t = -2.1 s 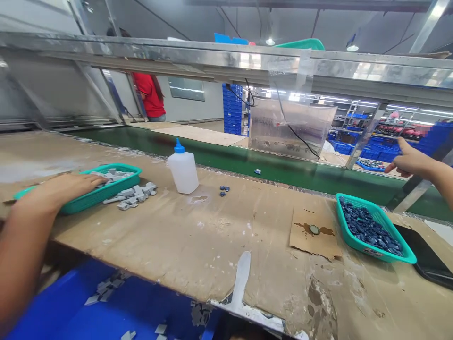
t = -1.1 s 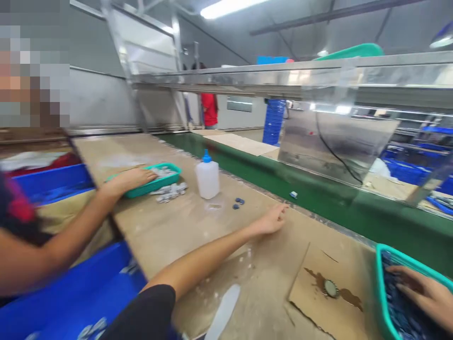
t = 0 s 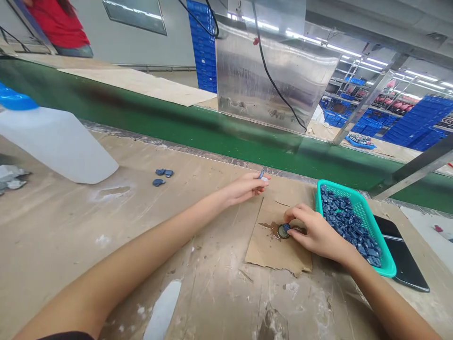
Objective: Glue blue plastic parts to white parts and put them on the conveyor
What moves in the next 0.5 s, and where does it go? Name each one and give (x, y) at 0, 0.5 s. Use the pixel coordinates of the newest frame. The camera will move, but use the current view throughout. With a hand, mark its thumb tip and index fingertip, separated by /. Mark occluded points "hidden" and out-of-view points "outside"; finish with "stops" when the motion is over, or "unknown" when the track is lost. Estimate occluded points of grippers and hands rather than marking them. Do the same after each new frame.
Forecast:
white plastic part with blue top: (263, 176) (276, 185)
left hand: (269, 184)/(271, 180) (281, 195)/(279, 185)

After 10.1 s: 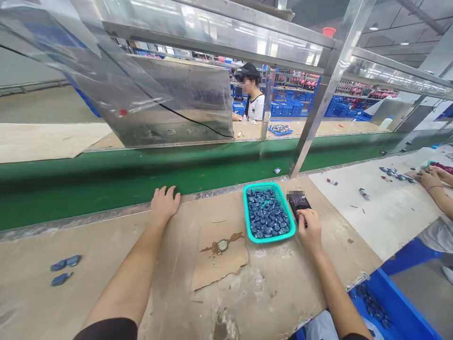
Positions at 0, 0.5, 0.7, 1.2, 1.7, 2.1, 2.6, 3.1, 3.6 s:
left hand: (176, 195)/(172, 189) (179, 199)/(173, 191) (180, 200)/(173, 192) (178, 207)/(170, 198) stops
right hand: (302, 217)/(296, 214) (263, 218)/(264, 212) unknown

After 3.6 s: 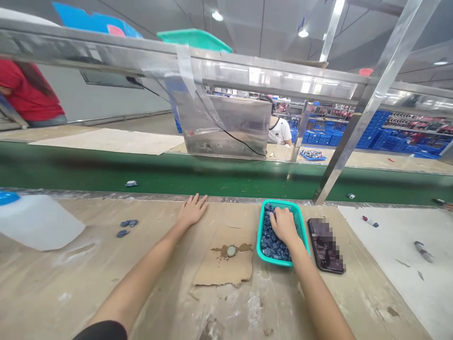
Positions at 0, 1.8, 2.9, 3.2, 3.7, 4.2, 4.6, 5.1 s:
white plastic part with blue top: (131, 183) (131, 183) (202, 188) (205, 204) (215, 219) (218, 229) (219, 233) (215, 241)
small dark blue plastic piece: hidden hidden (253, 216) (220, 235) (217, 259) (228, 252) (222, 236) (214, 242)
left hand: (205, 206)/(204, 198) (174, 192)/(167, 179) (181, 205)/(187, 192) (194, 217)/(200, 207) (204, 237)/(209, 226) (209, 242)/(213, 231) (213, 245)/(212, 237) (214, 249)/(214, 243)

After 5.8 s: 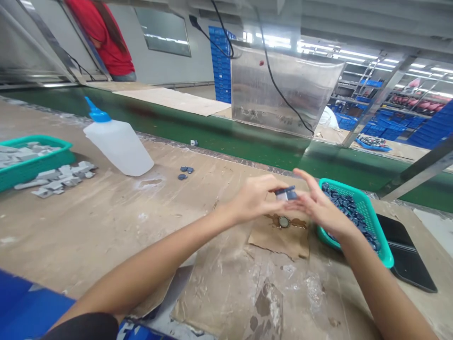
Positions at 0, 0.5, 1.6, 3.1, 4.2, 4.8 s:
white plastic part with blue top: (284, 194) (256, 154) (323, 166) stops
white plastic part with blue top: (193, 143) (193, 143) (257, 154) (279, 182) (281, 164) (296, 162)
small dark blue plastic piece: hidden hidden (331, 190) (296, 192) hidden hidden
white plastic part with blue top: hidden hidden (158, 124) (158, 124) (158, 124) (192, 135)
left hand: (282, 198)/(287, 189) (250, 158)/(253, 149) (258, 162)/(258, 154) (291, 202)/(290, 190) (274, 172)/(280, 166) (219, 149)/(216, 136)
right hand: (304, 194)/(298, 175) (332, 203)/(324, 199) (334, 193)/(329, 189) (299, 193)/(314, 189) (327, 184)/(326, 172) (336, 204)/(330, 202)

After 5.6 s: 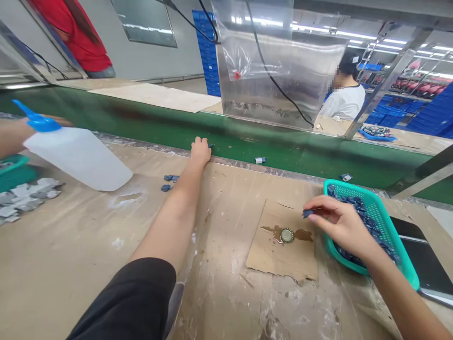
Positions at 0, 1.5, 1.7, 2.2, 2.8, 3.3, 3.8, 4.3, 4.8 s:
white plastic part with blue top: (210, 147) (309, 223) (308, 225) (310, 246) (322, 257) (254, 159) (265, 163) stops
small dark blue plastic piece: (308, 213) (310, 208) (310, 210) (313, 228) (320, 237) hidden hidden hidden hidden
white plastic part with blue top: hidden (148, 144) (148, 144) (148, 144) (148, 144) (148, 144) (190, 143) (237, 158) hidden
small dark blue plastic piece: hidden hidden hidden hidden hidden hidden hidden (302, 228) (288, 235)
left hand: (210, 149)/(208, 144) (305, 220)/(302, 206) (304, 221)/(302, 208) (307, 233)/(311, 222) (315, 245)/(312, 233) (252, 161)/(255, 155) (208, 148)/(201, 141) (237, 150)/(241, 148) (282, 189)/(286, 184)
right hand: (313, 213)/(307, 211) (316, 212)/(332, 199) (312, 215)/(328, 205) (321, 225)/(298, 198) (323, 231)/(303, 204) (350, 214)/(336, 206) (346, 205)/(339, 201) (309, 226)/(300, 223) (295, 234)/(288, 223)

